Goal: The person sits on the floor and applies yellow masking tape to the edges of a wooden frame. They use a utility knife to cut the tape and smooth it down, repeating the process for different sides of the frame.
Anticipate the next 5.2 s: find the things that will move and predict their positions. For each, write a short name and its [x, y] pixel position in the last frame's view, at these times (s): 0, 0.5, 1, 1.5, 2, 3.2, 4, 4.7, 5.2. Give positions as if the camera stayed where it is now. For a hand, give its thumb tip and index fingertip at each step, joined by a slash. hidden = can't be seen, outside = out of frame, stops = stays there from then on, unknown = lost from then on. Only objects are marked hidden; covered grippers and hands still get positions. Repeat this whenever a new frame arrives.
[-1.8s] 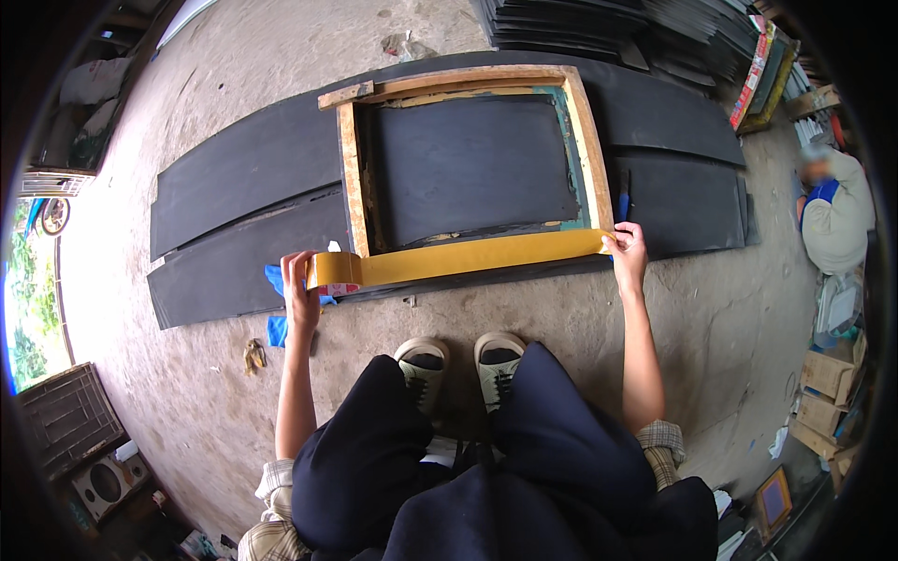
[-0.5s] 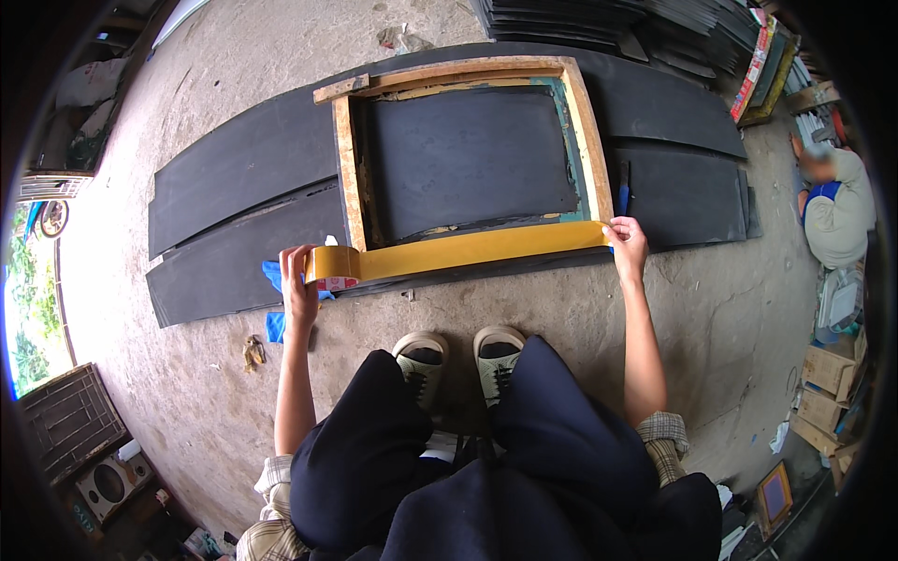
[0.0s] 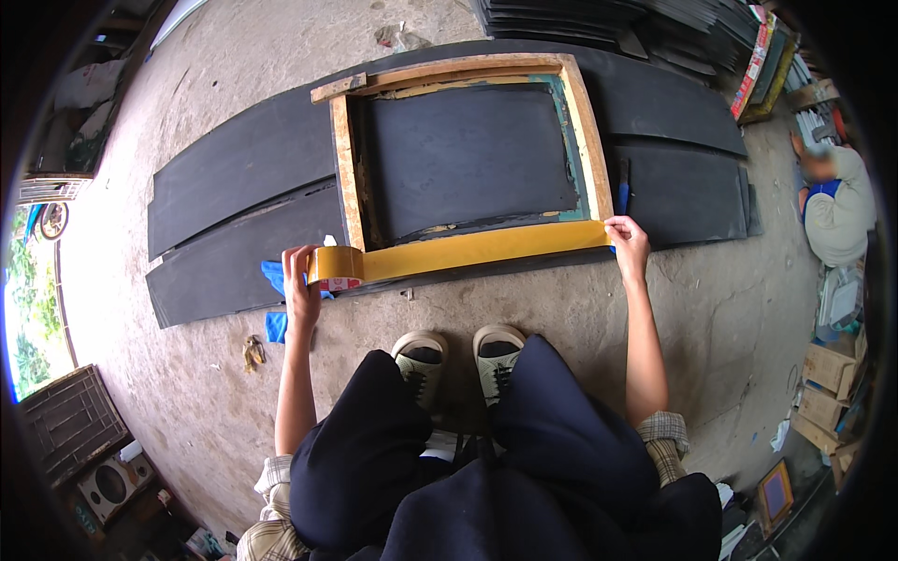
blue utility knife: [623, 196] [623, 196] [623, 196] [623, 196] [623, 196] [623, 196] [623, 196] [623, 196] [641, 187]
left hand: [318, 273]/[314, 246] [317, 273]/[316, 245] [322, 272]/[319, 246] [324, 274]/[321, 245] [328, 271]/[356, 255] [342, 272]/[370, 251] [342, 283]/[373, 248] stops
right hand: [608, 227]/[608, 222] [609, 227]/[609, 222] [601, 221]/[616, 221] [605, 219]/[617, 221] [609, 219]/[621, 221] [607, 221]/[619, 222] [601, 221]/[613, 222] [614, 201]/[628, 198] [628, 184]/[642, 174]

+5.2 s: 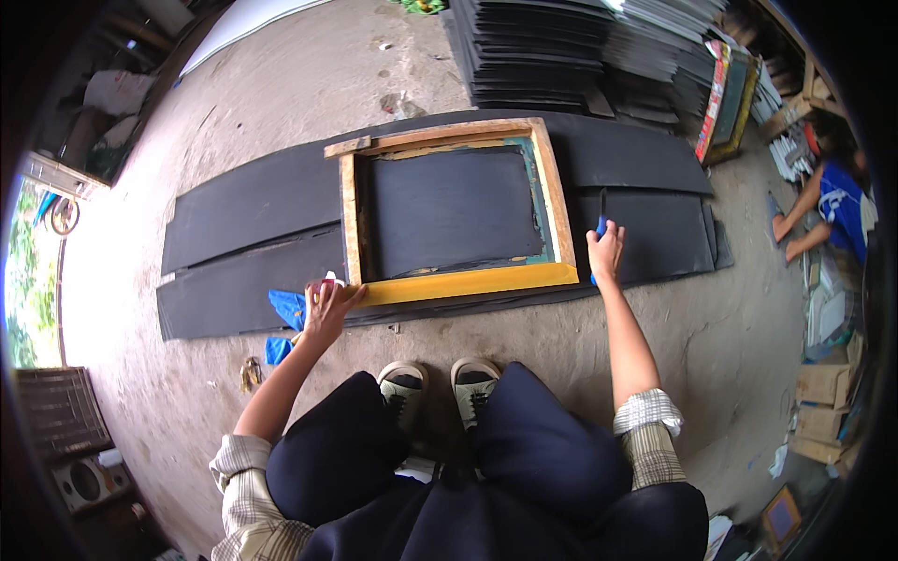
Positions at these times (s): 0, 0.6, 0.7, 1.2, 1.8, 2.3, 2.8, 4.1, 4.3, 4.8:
roll of yellow tape: [323, 296] [328, 288] [325, 290] [324, 293] [325, 293] [325, 293] [324, 293] [300, 267] [307, 275] [303, 280]
blue utility knife: [600, 231] [394, 310] [388, 322] [383, 328] [389, 328] [387, 334] [390, 348] [394, 279] [397, 276] [517, 218]
left hand: [336, 312]/[363, 287] [366, 289]/[366, 276] [363, 285]/[361, 276] [366, 282]/[357, 276] [368, 282]/[357, 275] [370, 283]/[357, 274] [368, 282]/[356, 274] [321, 278]/[314, 262] [330, 295]/[317, 275] [363, 285]/[359, 264]
right hand: [591, 230]/[603, 221] [382, 302]/[395, 303] [381, 313]/[392, 310] [374, 314]/[387, 313] [379, 308]/[390, 307] [377, 318]/[389, 317] [383, 341]/[396, 339] [382, 291]/[398, 281] [386, 285]/[402, 279] [493, 216]/[510, 214]

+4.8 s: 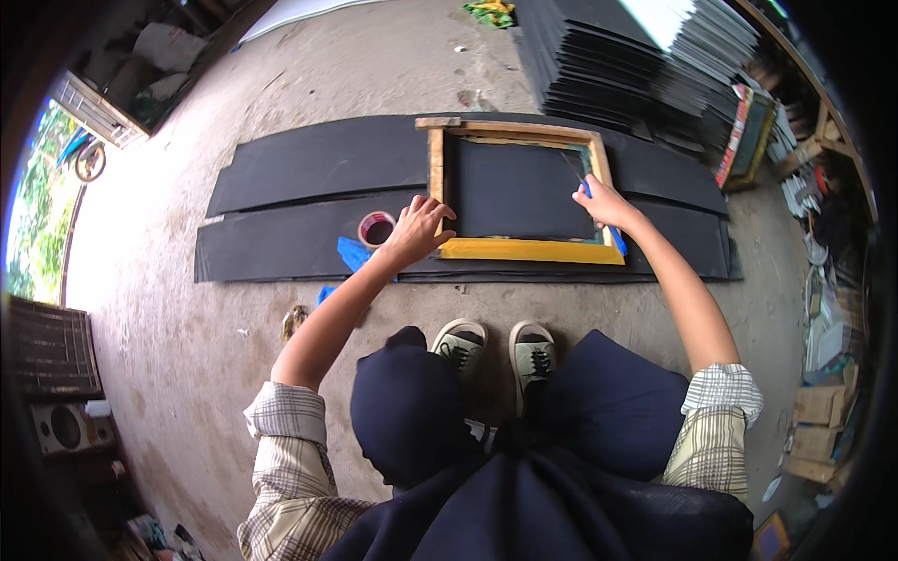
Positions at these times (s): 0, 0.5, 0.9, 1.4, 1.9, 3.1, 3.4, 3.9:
blue utility knife: [592, 198] [622, 302] [614, 280] [610, 279] [609, 278] [626, 292] [638, 253] [640, 267]
left hand: [450, 238]/[450, 218] [562, 269]/[565, 244] [597, 252]/[592, 249] [600, 252]/[595, 248] [602, 253]/[596, 249] [599, 250]/[595, 246] [592, 275]/[602, 250] [594, 270]/[600, 257]
right hand: [571, 195]/[583, 196] [618, 273]/[619, 278] [607, 273]/[612, 276] [606, 273]/[611, 275] [606, 273]/[611, 276] [626, 290]/[629, 293] [636, 256]/[645, 252] [616, 264]/[625, 262]

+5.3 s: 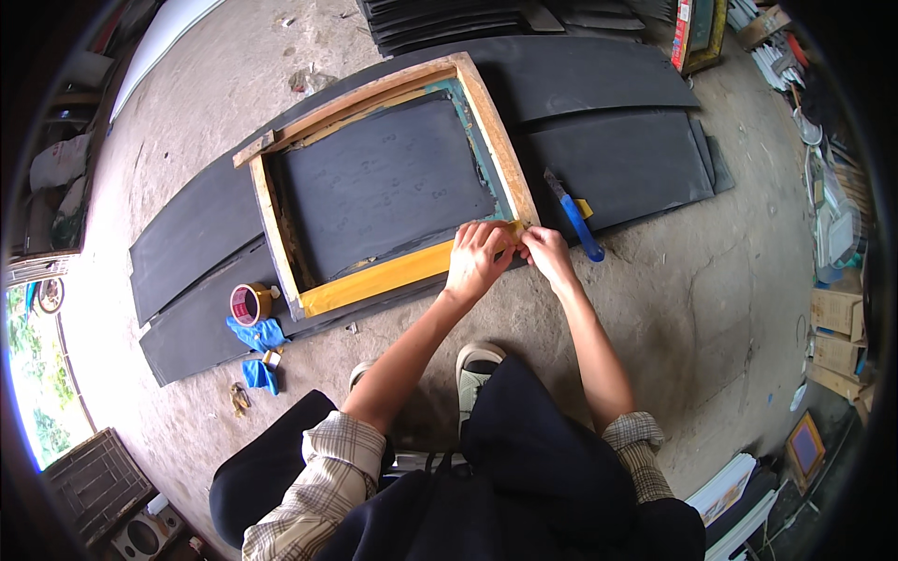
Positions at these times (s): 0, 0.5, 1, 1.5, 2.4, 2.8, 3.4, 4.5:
long strip of yellow tape: [415, 265] [410, 263] [388, 291] [451, 331] [311, 205] [290, 225] [372, 267] [347, 284]
left hand: [509, 249]/[506, 239] [396, 271]/[424, 258] [344, 270]/[353, 252] [385, 273]/[404, 257] [141, 261]/[136, 243] [140, 261]/[135, 255] [265, 285]/[259, 286] [235, 308]/[224, 307]
right hand: [519, 230]/[517, 244] [521, 213]/[523, 229] [525, 263]/[523, 277] [645, 361]/[636, 362] [537, 172]/[518, 178] [515, 190]/[510, 213] [508, 241]/[519, 253] [500, 251]/[498, 243]

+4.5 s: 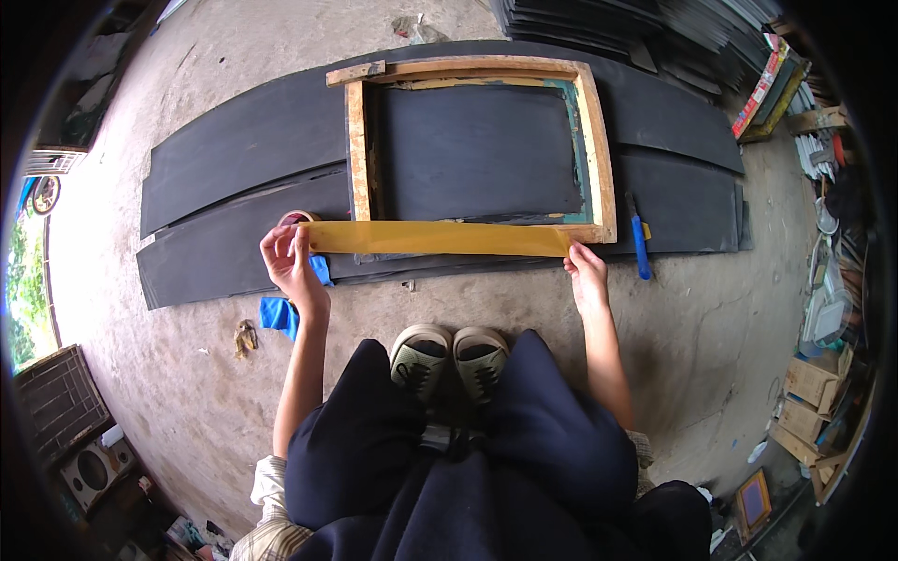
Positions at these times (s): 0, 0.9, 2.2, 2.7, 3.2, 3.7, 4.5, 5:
long strip of yellow tape: [442, 237] [482, 251] [490, 196] [492, 197] [494, 235] [512, 241] [501, 244] [498, 243]
left hand: [300, 231]/[286, 227] [280, 255]/[264, 261] [353, 199]/[354, 201] [362, 203]/[360, 205] [374, 240]/[367, 242] [393, 244]/[385, 244] [373, 179]/[364, 159] [380, 154]/[371, 150]
right hand: [572, 246]/[568, 239] [696, 230]/[691, 223] [624, 192]/[625, 194] [624, 193]/[626, 192] [619, 227]/[620, 227] [628, 238]/[631, 235] [612, 243]/[620, 239] [613, 243]/[624, 236]

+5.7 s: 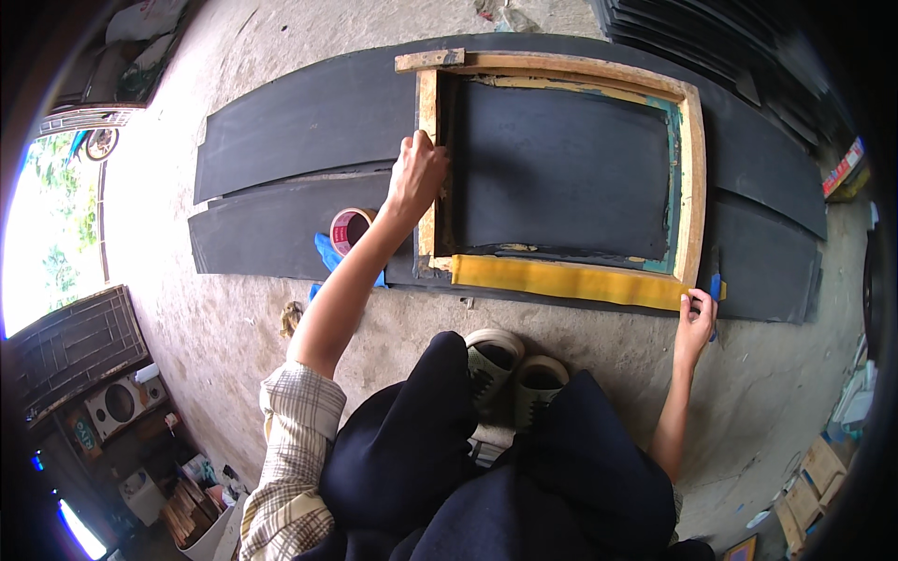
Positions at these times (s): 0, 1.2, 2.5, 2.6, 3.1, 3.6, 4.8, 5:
blue utility knife: [714, 290] [564, 147] [497, 122] [497, 122] [497, 126] [490, 124] [491, 129] [494, 131]
right hand: [687, 296]/[692, 291] [555, 156]/[558, 129] [495, 145]/[483, 131] [495, 146]/[483, 131] [495, 148]/[484, 136] [492, 147]/[481, 135] [492, 153]/[481, 139] [493, 155]/[482, 140]

